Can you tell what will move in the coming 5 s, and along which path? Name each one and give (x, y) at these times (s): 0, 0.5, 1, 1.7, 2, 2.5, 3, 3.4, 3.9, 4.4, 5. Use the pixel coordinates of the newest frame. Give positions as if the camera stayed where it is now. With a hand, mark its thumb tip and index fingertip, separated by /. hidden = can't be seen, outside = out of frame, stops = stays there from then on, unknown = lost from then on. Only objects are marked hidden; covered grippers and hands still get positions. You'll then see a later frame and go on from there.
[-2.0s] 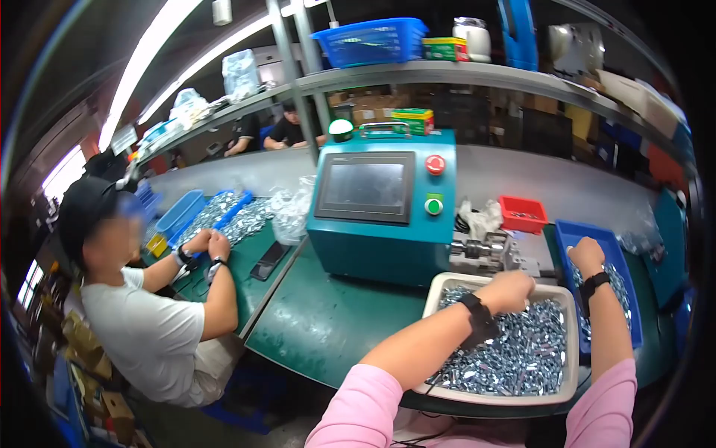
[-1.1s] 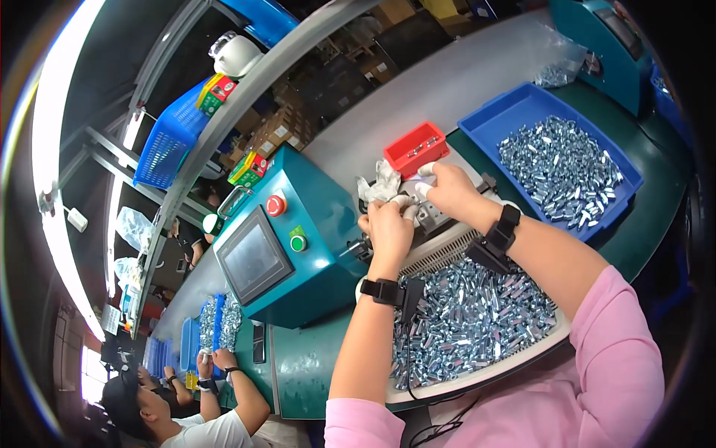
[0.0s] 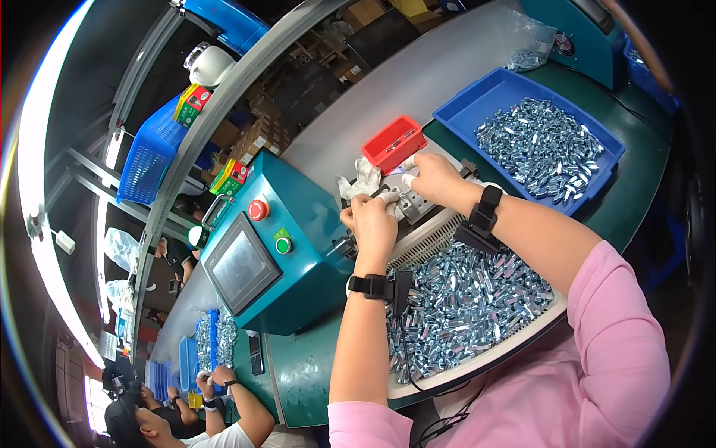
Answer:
sliding metal fixture block: (415, 205) (400, 209) (396, 210) (397, 209) (395, 203) (426, 194) (411, 199) (399, 204) (393, 207) (394, 206) (412, 201)
small silver metal sleeve: hidden hidden (356, 194) (362, 186) (355, 196) (383, 194) hidden hidden hidden hidden hidden
small silver metal sleeve: hidden hidden hidden hidden hidden hidden hidden hidden (359, 196) (322, 200) (287, 241)
left hand: (394, 207)/(393, 199) (459, 253)/(451, 246) (361, 203)/(361, 193) (370, 194)/(360, 188) (360, 197)/(350, 190) (390, 199)/(382, 189) (400, 204)/(396, 197) (444, 255)/(440, 248) (376, 205)/(373, 193) (323, 207)/(318, 202) (291, 249)/(288, 246)
right hand: (406, 178)/(409, 167) (413, 201)/(424, 203) (410, 212)/(417, 221) (412, 208)/(415, 214) (404, 209)/(414, 211) (470, 133)/(476, 129) (390, 171)/(397, 169) (411, 201)/(417, 204) (407, 214)/(411, 223) (407, 212)/(410, 221) (410, 189)/(421, 194)

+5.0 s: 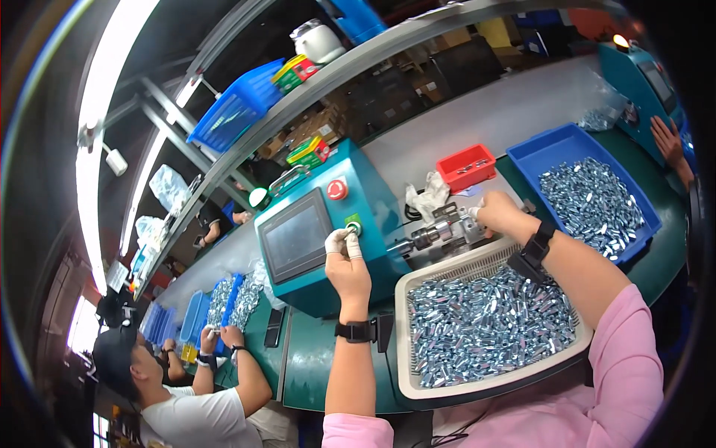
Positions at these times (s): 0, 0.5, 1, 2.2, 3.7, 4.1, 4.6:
sliding metal fixture block: (471, 225) (473, 220) (470, 215) (463, 231) (456, 229) (482, 223) (480, 223)
small silver metal sleeve: (350, 230) (354, 232) (358, 230) (422, 208) (432, 212) (434, 211) (458, 216)
left hand: (352, 237)/(349, 234) (356, 239)/(353, 231) (361, 236)/(356, 229) (422, 208)/(423, 201) (438, 218)/(431, 210) (441, 217)/(434, 210) (460, 227)/(456, 220)
right hand: (473, 213)/(480, 221) (464, 204)/(477, 200) (471, 209)/(482, 202) (469, 234)/(472, 243) (464, 217)/(475, 211) (527, 177)/(545, 178) (473, 190)/(475, 200)

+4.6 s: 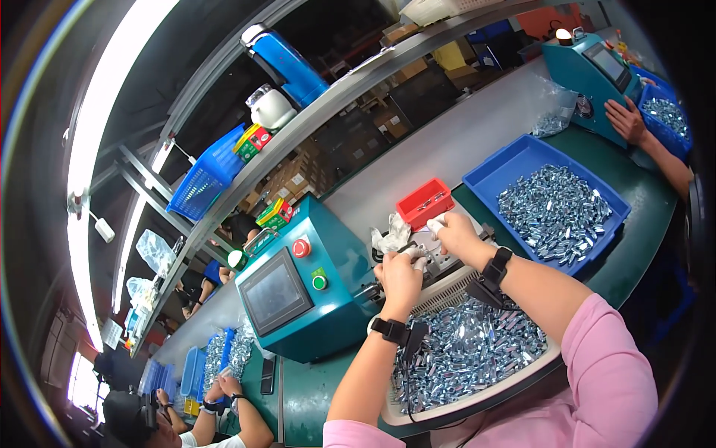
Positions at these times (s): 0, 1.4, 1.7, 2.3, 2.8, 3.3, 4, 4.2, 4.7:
sliding metal fixture block: (440, 254) (418, 261) (419, 261) (422, 260) (417, 258) (414, 258) (422, 259) stops
small silver metal sleeve: hidden (400, 262) (348, 261) (313, 278) (315, 281) (320, 279) (331, 256) (370, 239) (379, 245)
left hand: (422, 260)/(419, 255) (407, 270)/(404, 265) (353, 267)/(347, 262) (321, 281)/(315, 278) (321, 285)/(316, 281) (326, 284)/(320, 281) (339, 260)/(333, 257) (374, 243)/(371, 239) (381, 251)/(381, 243)
right hand: (429, 225)/(433, 233) (428, 267)/(429, 278) (429, 267)/(430, 275) (430, 247)/(436, 251) (424, 249)/(429, 245) (421, 252)/(429, 249) (432, 256)/(439, 263) (431, 263)/(437, 271) (431, 275)/(433, 281)

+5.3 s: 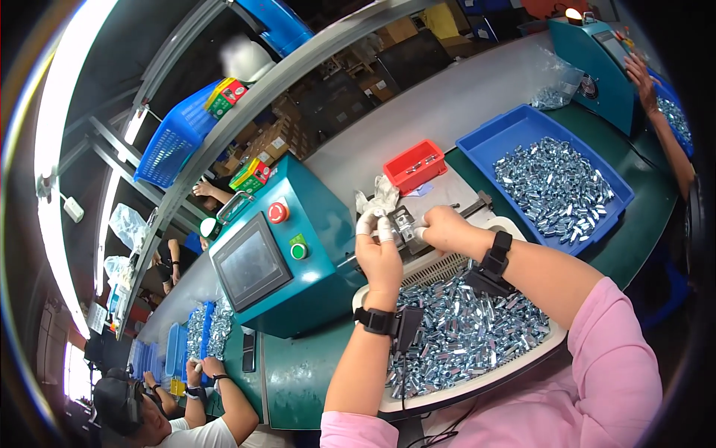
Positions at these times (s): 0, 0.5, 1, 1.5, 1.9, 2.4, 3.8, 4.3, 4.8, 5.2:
sliding metal fixture block: (412, 233) (402, 228) (437, 225) (437, 225) (415, 228) (413, 231) (439, 223) (429, 226) (420, 227) (413, 227)
small silver metal sleeve: (378, 213) (380, 213) (410, 215) (415, 218) hidden hidden hidden hidden hidden hidden
small silver metal sleeve: hidden hidden hidden hidden hidden (397, 234) (385, 220) (409, 216) (412, 221) hidden
left hand: (384, 219)/(377, 209) (384, 220)/(375, 212) (418, 224)/(416, 216) (412, 228)/(411, 223) (461, 281)/(453, 279) (410, 250)/(404, 241) (390, 224)/(382, 213) (411, 226)/(409, 216) (415, 227)/(408, 221) (457, 299)/(447, 293)
right hand: (423, 231)/(427, 239) (418, 220)/(424, 213) (494, 171)/(505, 167) (425, 201)/(424, 206) (421, 228)/(428, 234) (421, 233)/(425, 244) (499, 164)/(508, 162) (414, 200)/(416, 209) (417, 203)/(417, 209) (422, 229)/(425, 239)

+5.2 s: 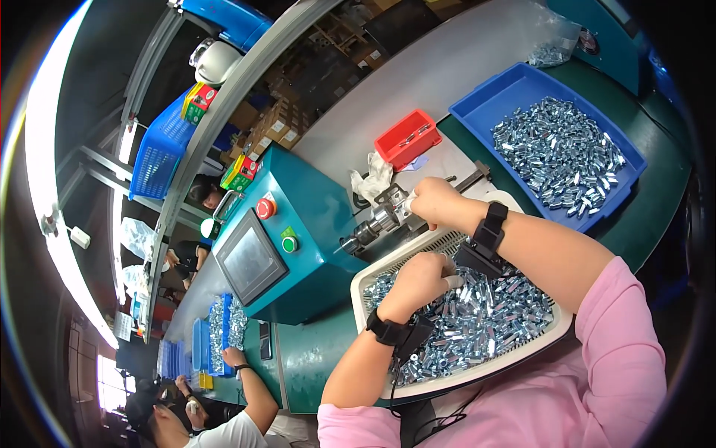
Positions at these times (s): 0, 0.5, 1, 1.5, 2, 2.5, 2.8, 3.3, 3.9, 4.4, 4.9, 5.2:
sliding metal fixture block: (404, 207) (401, 215) (402, 220) (400, 206) (421, 205) (421, 205) (421, 205) (408, 206) (402, 218) (397, 219) (390, 219) (421, 212)
small silver metal sleeve: hidden hidden hidden hidden (444, 224) (396, 196) (403, 197) hidden hidden hidden hidden hidden
small silver metal sleeve: hidden hidden hidden hidden hidden hidden hidden hidden (393, 217) (363, 212) (365, 211) (369, 208)
left hand: (459, 278)/(449, 272) (459, 289)/(448, 287) (449, 258)/(438, 255) (448, 237)/(438, 233) (448, 236)/(440, 227) (399, 208)/(394, 194) (408, 205)/(406, 198) (460, 270)/(458, 261) (401, 229)/(397, 217) (370, 218)/(358, 208) (376, 215)/(365, 205) (376, 213)/(365, 204)
right hand: (417, 206)/(422, 215) (413, 220)/(411, 225) (420, 200)/(422, 205) (419, 187)/(434, 175) (501, 126)/(513, 119) (417, 173)/(424, 169) (416, 177)/(420, 174) (417, 199)/(426, 205) (416, 213)/(421, 220) (418, 204)/(425, 211) (414, 199)/(424, 193) (482, 135)/(488, 131)

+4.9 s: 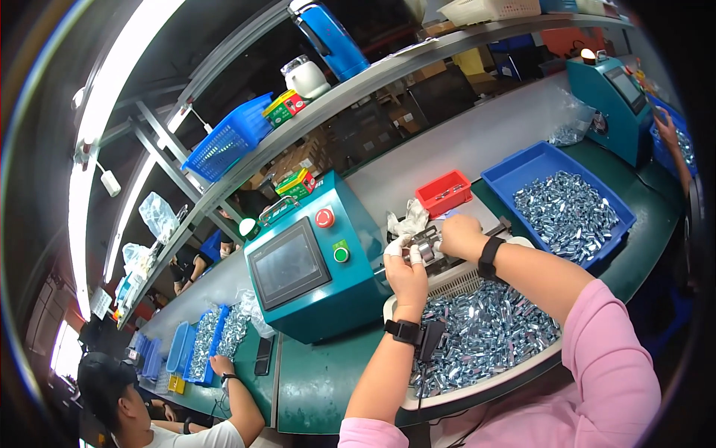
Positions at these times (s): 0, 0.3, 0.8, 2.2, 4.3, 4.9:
sliding metal fixture block: (436, 246) (463, 243) (463, 243) (446, 244) (460, 244) hidden
small silver metal sleeve: (408, 242) (410, 241) (425, 245) hidden hidden hidden
small silver metal sleeve: hidden hidden hidden hidden (459, 280) (438, 239)
left hand: (416, 247)/(409, 237) (415, 246)/(408, 237) (428, 251)/(424, 240) (470, 311)/(466, 307) (456, 286)/(458, 275) (436, 244)/(435, 236)
right hand: (445, 242)/(454, 239) (506, 198)/(510, 195) (450, 220)/(459, 220) (448, 254)/(450, 262) (486, 198)/(493, 197) (455, 228)/(455, 224)

